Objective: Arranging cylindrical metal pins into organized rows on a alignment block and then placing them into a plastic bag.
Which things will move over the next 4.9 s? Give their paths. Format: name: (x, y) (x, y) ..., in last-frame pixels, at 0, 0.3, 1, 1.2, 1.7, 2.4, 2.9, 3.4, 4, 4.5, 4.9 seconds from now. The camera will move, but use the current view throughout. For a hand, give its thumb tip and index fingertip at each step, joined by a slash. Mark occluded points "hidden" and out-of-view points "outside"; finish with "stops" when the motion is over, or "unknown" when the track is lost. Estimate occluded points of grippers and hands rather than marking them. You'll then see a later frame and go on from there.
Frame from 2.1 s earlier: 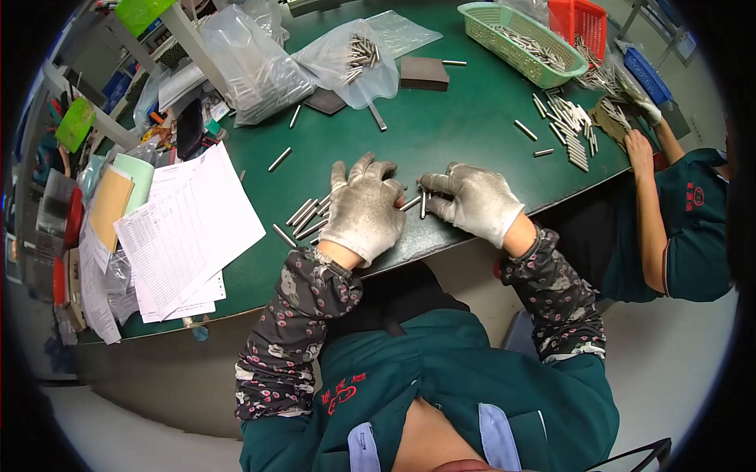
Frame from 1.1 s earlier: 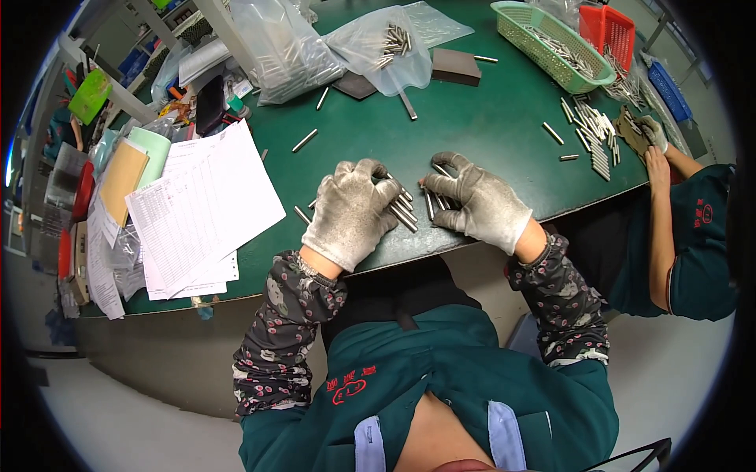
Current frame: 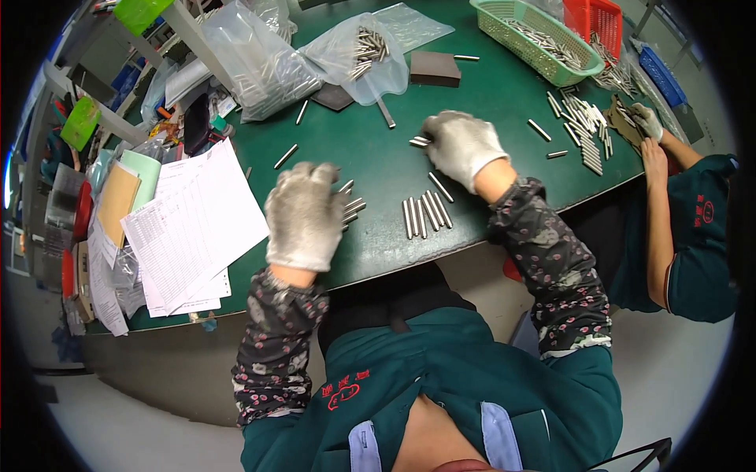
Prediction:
left hand: (336, 196)/(330, 179) (332, 242)/(321, 222) (342, 236)/(329, 214) (335, 243)/(323, 220) (339, 239)/(331, 220) (343, 242)/(332, 227) (357, 238)/(343, 220) (361, 240)/(353, 219) (374, 228)/(361, 206) (415, 251)/(393, 190) (417, 245)/(401, 198)
right hand: (433, 142)/(432, 134) (463, 181)/(464, 170) (368, 209)/(359, 197) (369, 209)/(369, 205) (378, 206)/(381, 202) (376, 220)/(367, 210) (386, 227)/(370, 219) (385, 219)/(380, 196) (461, 169)/(472, 169) (447, 228)/(428, 164) (434, 239)/(424, 188)

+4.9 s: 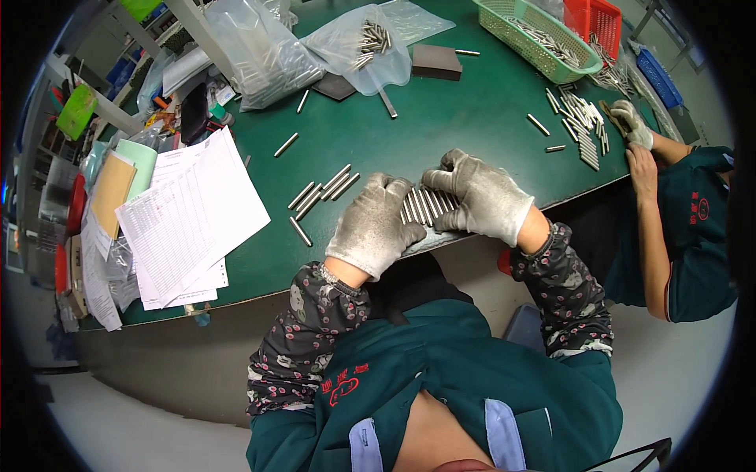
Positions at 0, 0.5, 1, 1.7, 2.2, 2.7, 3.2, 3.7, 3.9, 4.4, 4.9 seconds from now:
bunch of metal pins: (429, 206) (428, 204) (428, 204) (428, 204) (424, 204) (397, 219) (421, 205) (419, 209) (410, 210) stops
left hand: (419, 235)/(404, 188) (329, 196)/(320, 173) (348, 192)/(333, 181) (363, 195)/(348, 189) (385, 230)/(355, 217) (349, 217)/(347, 202) (379, 223)/(383, 190) (309, 234)/(286, 189) (315, 220)/(296, 192) (329, 228)/(320, 211) (312, 237)/(314, 221)
right hand: (437, 229)/(427, 179) (480, 189)/(477, 160) (482, 182)/(479, 160) (484, 182)/(479, 161) (476, 175)/(474, 152) (394, 206)/(382, 189) (470, 202)/(463, 164) (476, 205)/(472, 165) (473, 191)/(468, 158) (355, 225)/(343, 217) (352, 214)/(338, 209)

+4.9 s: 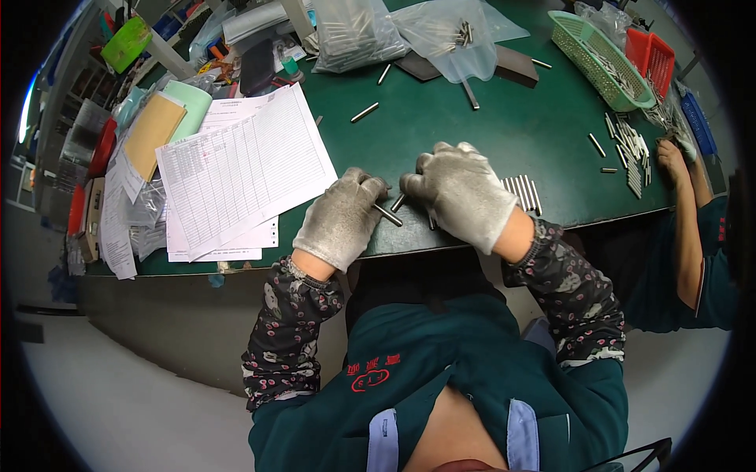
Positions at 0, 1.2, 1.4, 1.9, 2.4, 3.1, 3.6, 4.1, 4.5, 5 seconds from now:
metal pin: hidden hidden hidden hidden (512, 180) (514, 186) (499, 199) (501, 185) (496, 182) hidden
left hand: (375, 212)/(381, 196) (456, 233)/(451, 173) (468, 228)/(458, 167) (475, 227)/(475, 172) (505, 196)/(492, 174) (514, 203)/(511, 199) (505, 206)/(499, 204) (498, 205)/(493, 194) (488, 196)/(481, 188) (493, 191)/(490, 204)
right hand: (426, 195)/(411, 188) (516, 224)/(517, 175) (515, 224)/(518, 175) (508, 219)/(507, 180) (505, 208)/(516, 160) (503, 203)/(497, 170) (498, 174)/(491, 171) (520, 153)/(504, 153) (512, 159)/(496, 152) (498, 182)/(490, 167)

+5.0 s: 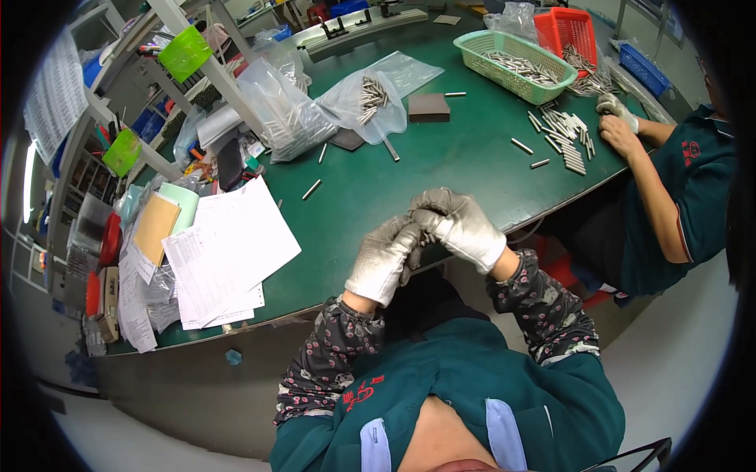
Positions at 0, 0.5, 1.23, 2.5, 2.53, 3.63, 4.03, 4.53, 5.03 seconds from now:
metal pin: hidden hidden hidden (449, 211) (451, 211) (444, 203) (441, 199) (436, 199) (493, 203)
left hand: (414, 224)/(420, 236) (415, 240)/(425, 244) (379, 223)/(384, 233) (451, 233)/(437, 200) (451, 233)/(439, 200) (439, 220)/(436, 214) (432, 217)/(430, 215) (430, 214)/(429, 215) (397, 233)/(382, 205)
right hand: (412, 216)/(408, 206) (408, 221)/(410, 215) (474, 174)/(473, 176) (446, 222)/(443, 203) (444, 223)/(440, 204) (435, 200)/(437, 196) (436, 200)/(432, 186) (447, 186)/(433, 187) (486, 182)/(487, 180)

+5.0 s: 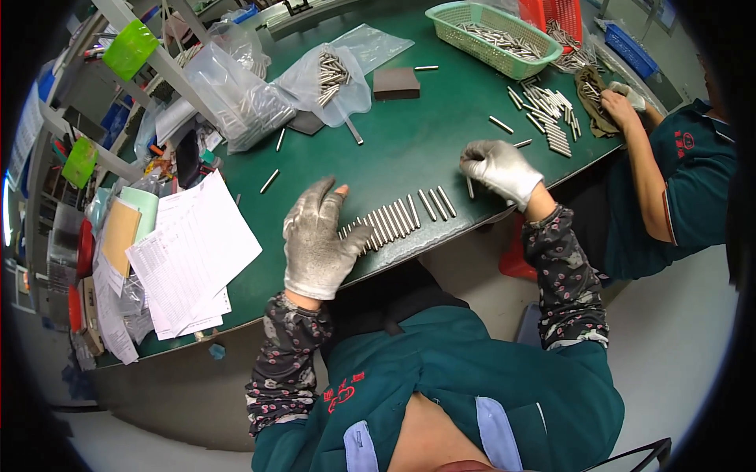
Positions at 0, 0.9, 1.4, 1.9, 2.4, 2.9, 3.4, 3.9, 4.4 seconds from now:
bunch of metal pins: (390, 223) (409, 216) (396, 222) (380, 229) (380, 229) (379, 228) (377, 231) (376, 233) (379, 245)
metal pin: (269, 181) (269, 181) (269, 181) (294, 206) (322, 233) hidden hidden hidden hidden
left hand: (363, 225)/(345, 195) (424, 248)/(399, 191) (410, 260)/(379, 200) (308, 187)/(294, 160) (321, 242)/(311, 221) (352, 267)/(341, 230) (349, 253)/(336, 254) (363, 234)/(358, 231) (390, 294)/(411, 281)
right hand: (461, 164)/(462, 161) (444, 260)/(418, 197) (429, 266)/(400, 207) (440, 262)/(414, 201) (437, 254)/(411, 196) (441, 255)/(414, 194) (421, 198)/(405, 170) (365, 246)/(359, 217) (378, 263)/(367, 242)

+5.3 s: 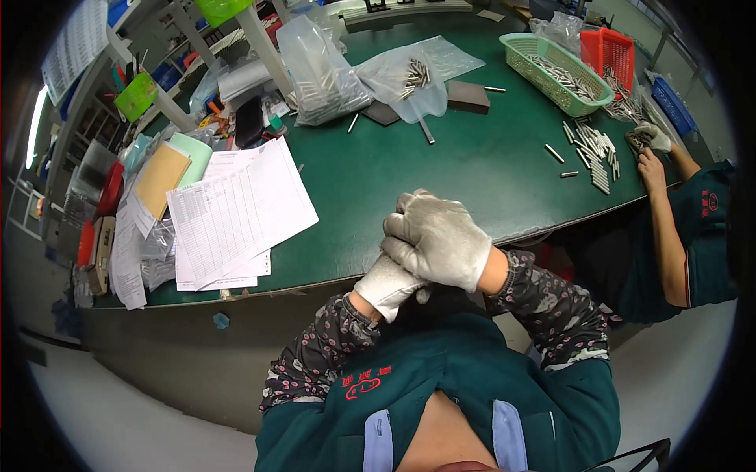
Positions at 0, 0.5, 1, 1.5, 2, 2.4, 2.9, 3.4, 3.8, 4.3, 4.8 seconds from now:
bunch of metal pins: (408, 250) (406, 208) (405, 207) (399, 213) (465, 181) (480, 195) (460, 194) (463, 192) (458, 147) (411, 96) (409, 74)
clear plastic bag of pins: (411, 79) (411, 79) (411, 79) (411, 79) (411, 79) (411, 79) (411, 79) (411, 79) (411, 79) (412, 73) (407, 63)
left hand: (451, 257)/(445, 227) (426, 225)/(410, 185) (424, 230)/(411, 188) (420, 245)/(418, 194) (430, 219)/(420, 176) (411, 201)/(406, 184) (442, 140)/(467, 160) (449, 156)/(460, 165) (453, 133)/(447, 110) (374, 101)/(373, 96) (371, 81)/(374, 82)
right hand: (392, 245)/(393, 228) (425, 182)/(419, 181) (411, 164)/(406, 172) (384, 195)/(388, 184) (447, 150)/(447, 154) (464, 184)/(469, 180) (456, 166)/(449, 164) (458, 164)/(442, 155) (457, 123)/(447, 127) (403, 77)/(393, 83) (448, 98)/(427, 85)

